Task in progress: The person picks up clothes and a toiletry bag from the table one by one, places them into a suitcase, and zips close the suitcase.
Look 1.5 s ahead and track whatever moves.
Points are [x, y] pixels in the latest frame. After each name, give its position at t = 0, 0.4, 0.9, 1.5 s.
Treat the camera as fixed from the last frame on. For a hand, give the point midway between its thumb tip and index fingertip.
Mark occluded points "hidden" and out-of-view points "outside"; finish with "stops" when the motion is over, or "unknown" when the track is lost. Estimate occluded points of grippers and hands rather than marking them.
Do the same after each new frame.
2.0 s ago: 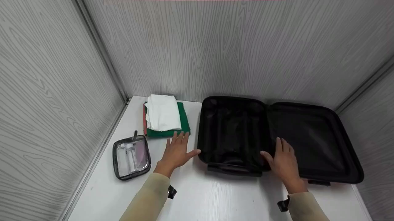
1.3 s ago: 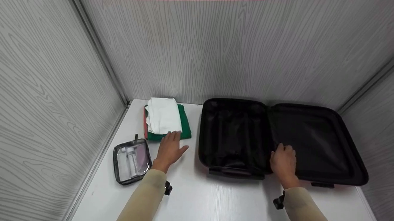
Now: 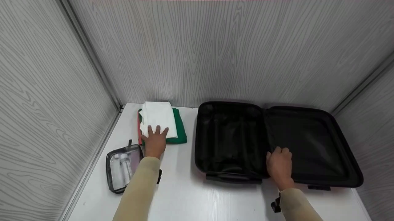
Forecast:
white folded garment: [158, 120] [161, 122] [169, 133] [171, 137]
green folded garment: [180, 130] [181, 132] [188, 142] [190, 148]
coral folded garment: [139, 128] [141, 131] [148, 139] [149, 143]
left hand: [163, 130] [165, 134] [169, 148] [170, 150]

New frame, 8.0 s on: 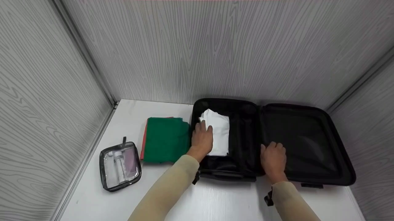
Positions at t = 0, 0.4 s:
left hand: [207, 129] [212, 142]

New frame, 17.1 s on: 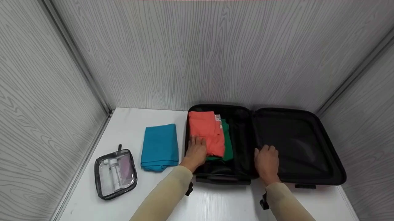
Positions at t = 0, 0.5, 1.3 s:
left hand: [202, 143] [199, 143] [170, 129]

